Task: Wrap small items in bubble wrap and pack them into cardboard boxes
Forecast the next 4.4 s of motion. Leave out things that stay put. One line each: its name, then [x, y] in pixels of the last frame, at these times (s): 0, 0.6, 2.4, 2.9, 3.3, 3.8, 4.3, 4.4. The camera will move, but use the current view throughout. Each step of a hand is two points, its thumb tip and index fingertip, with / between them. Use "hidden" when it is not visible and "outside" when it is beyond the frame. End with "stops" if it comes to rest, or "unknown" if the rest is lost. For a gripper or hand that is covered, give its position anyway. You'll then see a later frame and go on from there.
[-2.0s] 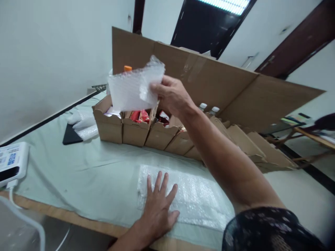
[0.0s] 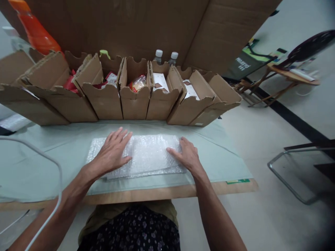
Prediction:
bubble wrap strip: [142, 155] [146, 168] hidden outside stops
stack of bubble wrap sheets: [137, 160] [130, 172] hidden outside stops
cardboard box with red snack packets: [219, 101] [219, 101] [219, 101] [219, 101] [219, 101] [219, 101] [221, 121] [222, 128]
left hand: [129, 155]/[131, 135] [131, 157]/[138, 144] unknown
right hand: [168, 148]/[174, 144] [174, 187]/[167, 189] [66, 129]/[53, 122] [112, 152]/[106, 148] [112, 158]/[108, 154] [193, 135]/[189, 127] [222, 125]/[218, 126] [218, 130]/[216, 132]

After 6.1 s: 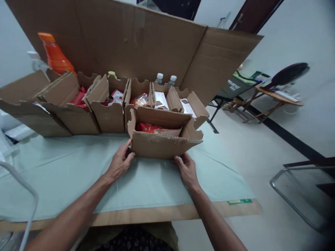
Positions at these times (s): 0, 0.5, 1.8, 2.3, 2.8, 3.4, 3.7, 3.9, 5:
bubble wrap strip: outside outside outside [129, 174] [149, 173] [142, 171] [140, 173] [143, 173] [105, 205]
cardboard box with red snack packets: [162, 134] [159, 132] [158, 130] [158, 130] [157, 133] [147, 131] stops
left hand: [133, 152]/[135, 142] [129, 157]/[129, 143] [104, 185]/[109, 171] [120, 230]/[130, 225] [130, 155]/[123, 137] [117, 165]/[118, 156] [124, 174]/[127, 169] [122, 174]/[125, 168] [89, 174]/[89, 159]
right hand: [174, 155]/[174, 152] [176, 158]/[178, 151] [14, 155]/outside [169, 167]/[166, 171] [173, 152]/[173, 145] [167, 166]/[162, 160] [149, 185]/[144, 174] [188, 180]/[184, 173] [121, 238]/[116, 225]

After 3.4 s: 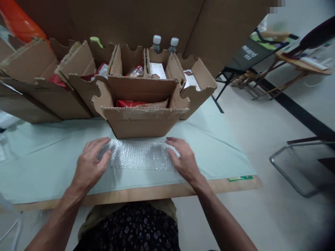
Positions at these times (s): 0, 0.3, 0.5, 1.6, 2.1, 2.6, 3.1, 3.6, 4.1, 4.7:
bubble wrap strip: [139, 154] [138, 156] [140, 155] [101, 188] [90, 163] [87, 164] [88, 163] [98, 168] [97, 172] [99, 159]
left hand: [111, 149]/[112, 140] [120, 157]/[124, 152] [118, 158]/[122, 152] [81, 160]/[79, 144] [88, 182]/[83, 163] [86, 198]/[84, 181] [82, 182]/[83, 170] [88, 182]/[90, 171] [88, 185]/[90, 172] [77, 178]/[71, 164]
right hand: [165, 147]/[160, 142] [147, 167]/[142, 157] [189, 160]/[184, 154] [119, 216]/[115, 204] [116, 185]/[113, 168] [110, 181]/[100, 181] [107, 181]/[97, 179] [108, 177]/[103, 169] [107, 179]/[102, 171] [105, 164]/[102, 157]

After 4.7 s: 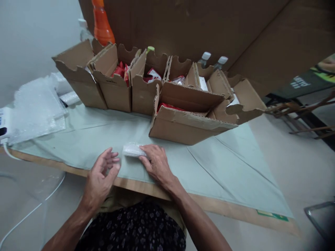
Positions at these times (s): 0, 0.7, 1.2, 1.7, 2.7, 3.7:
bubble wrap strip: [135, 151] [160, 165] [258, 116] [188, 104] hidden [138, 126]
cardboard box with red snack packets: [191, 115] [191, 115] [191, 115] [187, 120] [188, 115] [145, 117]
left hand: [121, 161]/[113, 148] [155, 162]/[143, 139] [167, 123]/[176, 108] [161, 132]/[168, 128] [161, 126]/[151, 102] [134, 140]/[122, 127]
right hand: [139, 156]/[137, 149] [174, 175]/[169, 156] [273, 125]/[275, 113] [204, 102]/[192, 99] [220, 101]/[211, 96] [180, 148]/[187, 128]

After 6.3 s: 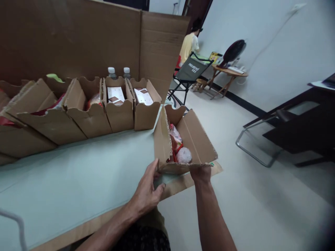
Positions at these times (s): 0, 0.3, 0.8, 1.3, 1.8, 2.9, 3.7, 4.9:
bubble wrap strip: [184, 155] [187, 154] [179, 119] hidden hidden hidden hidden hidden
cardboard box with red snack packets: [182, 141] [184, 141] [175, 117] [171, 104] [166, 101] stops
cardboard box with white carton: [146, 103] [146, 103] [146, 103] [146, 103] [146, 103] [157, 149] [91, 129] [82, 130]
left hand: [163, 184]/[157, 159] [165, 184]/[162, 158] [145, 176]/[147, 159] [125, 168]/[129, 161] [122, 167]/[125, 161] [131, 169]/[122, 150] [76, 158]/[75, 152] outside

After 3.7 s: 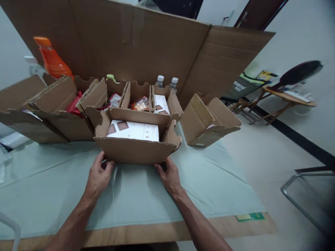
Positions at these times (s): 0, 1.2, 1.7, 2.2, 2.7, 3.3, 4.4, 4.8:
bubble wrap strip: hidden outside outside outside outside [75, 207] [121, 196] [131, 195]
left hand: [113, 159]/[112, 151] outside outside outside outside [126, 203]/[126, 183] [66, 198]/[61, 203] [77, 187]/[73, 173]
right hand: [156, 163]/[157, 157] [159, 160]/[161, 156] [159, 160]/[160, 155] [159, 161]/[159, 155] [159, 160]/[159, 154] [130, 208]/[138, 175] [168, 186]/[171, 170] [179, 191]/[183, 175]

